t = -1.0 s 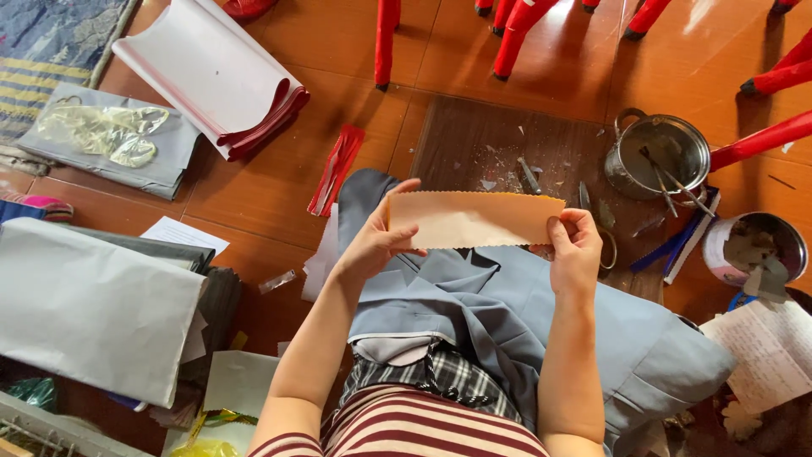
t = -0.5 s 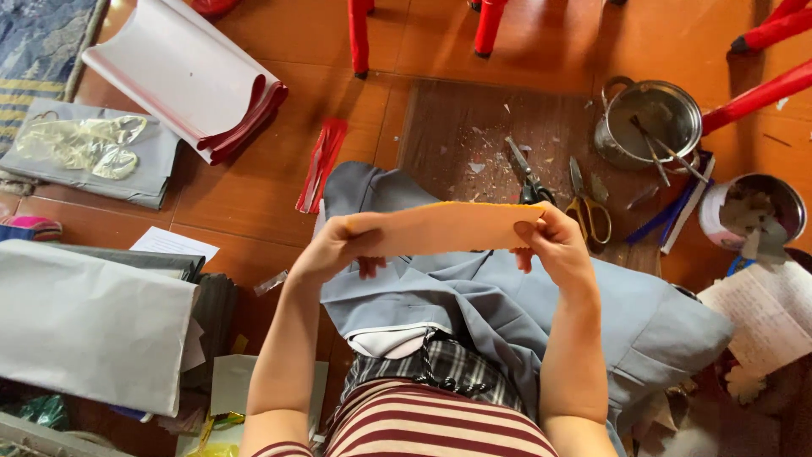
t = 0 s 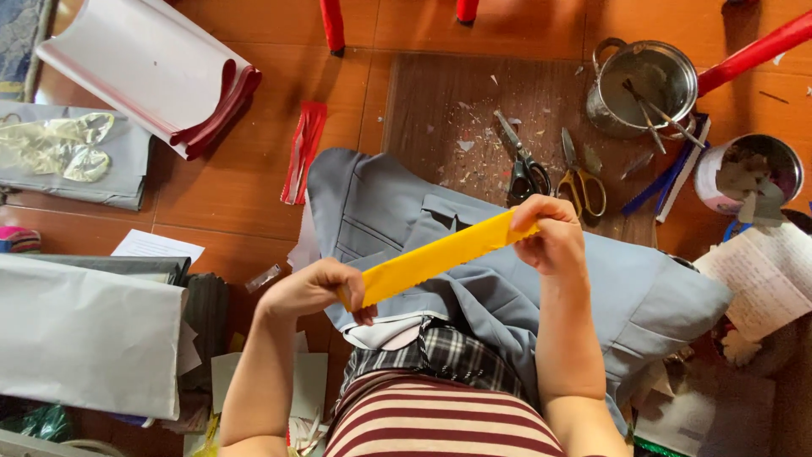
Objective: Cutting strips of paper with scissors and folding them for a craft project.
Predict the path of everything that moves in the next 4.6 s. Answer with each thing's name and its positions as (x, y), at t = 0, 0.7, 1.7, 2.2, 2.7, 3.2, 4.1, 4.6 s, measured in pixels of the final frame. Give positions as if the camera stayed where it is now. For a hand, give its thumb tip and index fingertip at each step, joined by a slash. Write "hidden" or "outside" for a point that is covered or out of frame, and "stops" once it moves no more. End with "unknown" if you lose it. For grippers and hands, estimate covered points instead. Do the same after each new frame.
yellow paper strip: (438, 258) (431, 221) (440, 232) (439, 236) (443, 237) (438, 228) (383, 195) (371, 191)
left hand: (351, 302)/(355, 311) (440, 233)/(441, 225) (438, 222)/(445, 241) (439, 221)/(445, 245) (439, 226)/(448, 241) (427, 223)/(444, 223) (357, 124)/(362, 105) (338, 124)/(330, 101)
right hand: (531, 232)/(520, 227) (436, 210)/(441, 211) (426, 209)/(431, 211) (452, 187)/(450, 194) (484, 178)/(479, 179) (464, 228)/(457, 233) (402, 234)/(401, 259) (410, 248)/(403, 244)

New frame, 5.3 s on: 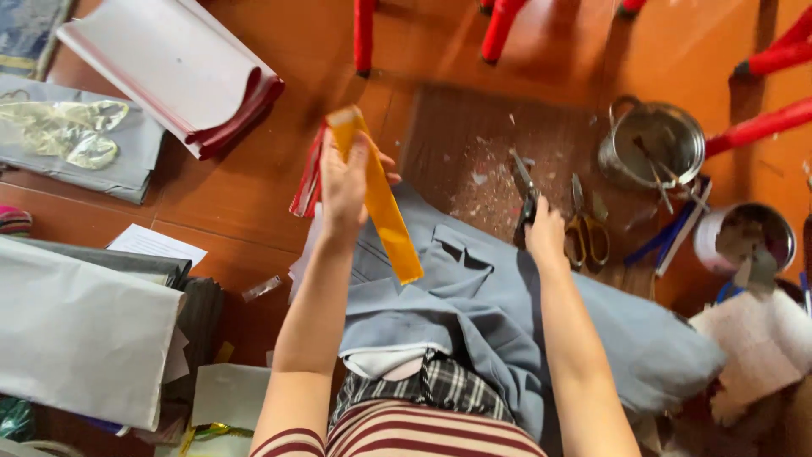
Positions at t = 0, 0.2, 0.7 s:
yellow paper strip: (378, 197) (392, 211) (409, 231)
black-handled scissors: (527, 201) (524, 197) (442, 243)
left hand: (360, 134)/(357, 129) (384, 143)/(381, 142) (407, 161)/(403, 183)
right hand: (531, 224)/(542, 196) (524, 224)/(536, 192) (422, 281)/(426, 218)

